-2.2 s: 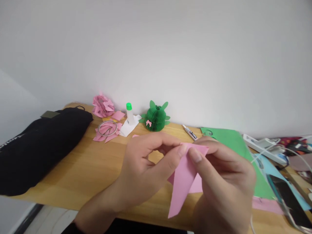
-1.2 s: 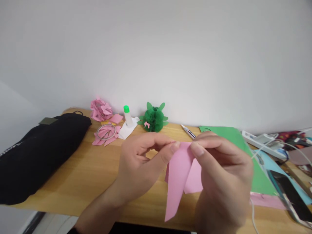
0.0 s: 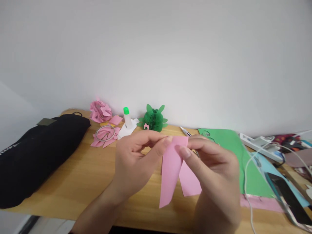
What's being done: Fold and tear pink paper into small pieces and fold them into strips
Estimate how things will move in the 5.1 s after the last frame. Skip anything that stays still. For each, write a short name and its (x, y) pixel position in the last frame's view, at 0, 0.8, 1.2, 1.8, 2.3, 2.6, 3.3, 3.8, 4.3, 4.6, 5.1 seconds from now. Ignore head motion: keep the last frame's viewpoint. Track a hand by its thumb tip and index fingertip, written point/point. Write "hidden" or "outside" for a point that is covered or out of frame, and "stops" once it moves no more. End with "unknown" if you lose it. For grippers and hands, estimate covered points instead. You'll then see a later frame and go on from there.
folded pink paper strip: (172, 167) (173, 172) (172, 169) (167, 159) (169, 164) (168, 159) (171, 175) (175, 191) (179, 193) (178, 190) (169, 171)
left hand: (167, 139)/(171, 146) (168, 141)/(171, 150) (170, 142)/(168, 155) (160, 134)/(159, 144) (163, 136)/(162, 146) (160, 133)/(161, 143) (158, 151)/(152, 162) (163, 168)/(166, 179) (164, 154)/(162, 162) (175, 171)/(166, 184) (163, 156)/(152, 167)
right hand: (179, 149)/(177, 152) (174, 149)/(171, 153) (174, 150)/(174, 156) (179, 152)/(181, 157) (169, 152)/(170, 156) (175, 150)/(175, 158) (177, 161)/(180, 172) (176, 175)/(179, 186) (180, 176)/(186, 188) (177, 173)/(183, 183) (182, 167)/(188, 175)

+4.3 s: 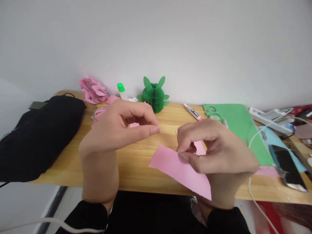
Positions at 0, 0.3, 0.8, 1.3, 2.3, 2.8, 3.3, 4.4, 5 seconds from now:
folded pink paper strip: (181, 171) (180, 168) (170, 149) (161, 138) (151, 131) (133, 131) (134, 131) stops
pink rectangular paper sheet: (196, 148) (196, 148) (196, 148) (196, 148) (196, 148) (196, 148) (196, 148) (208, 160) (194, 151)
left hand: (164, 131)/(162, 140) (178, 148)/(167, 162) (163, 133)/(150, 146) (153, 123)/(144, 136) (144, 115)/(144, 124) (133, 126)/(135, 121) (132, 134)/(136, 128) (132, 140)/(133, 133) (134, 138)/(134, 131)
right hand: (183, 153)/(190, 166) (180, 150)/(186, 161) (186, 144)/(192, 153) (211, 142)/(216, 152) (188, 126)/(185, 120) (134, 133)/(136, 131) (136, 133)/(138, 129) (171, 143)/(174, 136) (188, 147)/(198, 137)

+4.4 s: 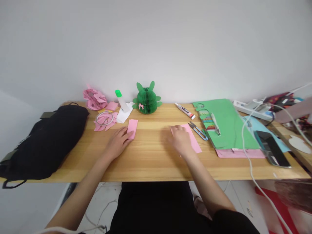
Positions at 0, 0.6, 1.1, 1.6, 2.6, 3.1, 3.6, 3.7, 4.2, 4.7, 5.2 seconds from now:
pink rectangular paper sheet: (189, 138) (183, 140) (176, 146) (176, 144) (171, 84) (141, 121) (156, 113) (152, 109) (153, 109) (154, 106) (154, 105)
left hand: (132, 138)/(132, 133) (133, 137)/(133, 131) (162, 146)/(160, 134) (166, 150)/(168, 138) (137, 90)/(153, 89) (157, 104)/(166, 103) (160, 101)/(158, 105) (154, 98)/(153, 104) (148, 102)/(152, 96) (151, 102)/(153, 98) (152, 101)/(153, 96)
right hand: (166, 137)/(169, 131) (182, 140)/(191, 131) (178, 147)/(180, 133) (177, 157)/(184, 138) (187, 95)/(182, 92) (164, 111)/(159, 114) (186, 89)/(178, 89) (175, 98)/(172, 100) (175, 104)/(174, 107) (175, 105)/(173, 104) (176, 106)/(174, 101)

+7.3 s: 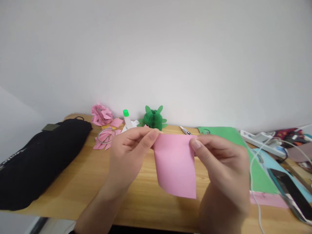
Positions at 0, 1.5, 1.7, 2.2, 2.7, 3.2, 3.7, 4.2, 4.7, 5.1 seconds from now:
pink rectangular paper sheet: (175, 164) (165, 149) (168, 143) (168, 152) (170, 148) (169, 145) (169, 143) (172, 153) (176, 174) (175, 176)
left hand: (158, 133)/(160, 136) (171, 139)/(166, 130) (165, 134)/(162, 132) (159, 130)/(159, 134) (163, 131)/(162, 136) (159, 126)/(157, 131) (156, 125)/(157, 129) (162, 135)/(164, 141) (174, 153)/(177, 160) (173, 155)/(175, 161)
right hand: (192, 143)/(191, 149) (185, 142)/(184, 148) (190, 141)/(189, 150) (191, 141)/(193, 154) (193, 139)/(195, 153) (194, 139)/(194, 150) (193, 141)/(192, 149) (193, 154)/(189, 151) (184, 154)/(183, 159) (191, 160)/(189, 163)

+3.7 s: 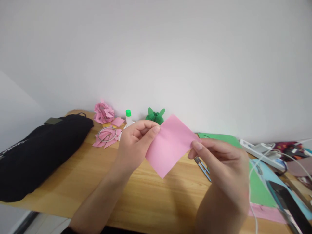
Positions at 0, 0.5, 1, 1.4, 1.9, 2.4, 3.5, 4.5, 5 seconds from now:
pink rectangular paper sheet: (170, 145) (173, 155) (175, 177) (174, 179) (174, 177) (172, 176) (191, 161) (184, 151) (167, 169)
left hand: (159, 127)/(159, 131) (164, 137)/(166, 143) (174, 155)/(177, 163) (173, 158)/(175, 163) (172, 156)/(173, 163) (170, 155)/(171, 161) (154, 135)/(157, 139) (192, 167)/(194, 138) (161, 161)/(166, 157)
right hand: (194, 145)/(193, 153) (193, 158)/(190, 155) (184, 157)/(184, 162) (190, 164)/(189, 167) (185, 157)/(184, 162) (201, 156)/(203, 162) (211, 150)/(213, 154) (189, 166)/(203, 174) (175, 154)/(180, 159)

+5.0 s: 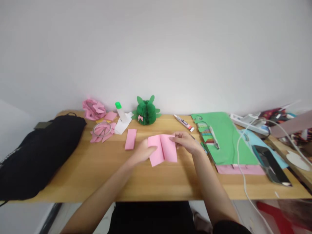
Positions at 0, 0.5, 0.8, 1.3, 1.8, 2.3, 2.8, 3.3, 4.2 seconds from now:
pink rectangular paper sheet: (162, 149) (163, 144) (163, 141) (162, 143) (162, 143) (161, 144) (161, 143) (162, 143) (172, 146)
left hand: (157, 144)/(161, 140) (156, 141)/(157, 136) (157, 150)/(158, 149) (157, 140)/(159, 139) (157, 140)/(160, 135) stops
right hand: (168, 135)/(174, 139) (169, 134)/(170, 136) (171, 133)/(171, 135) (171, 132)/(171, 132) (173, 134)/(172, 132) (174, 136)/(173, 134) (171, 139)/(173, 135) (172, 141)/(175, 136) (175, 147)/(179, 142)

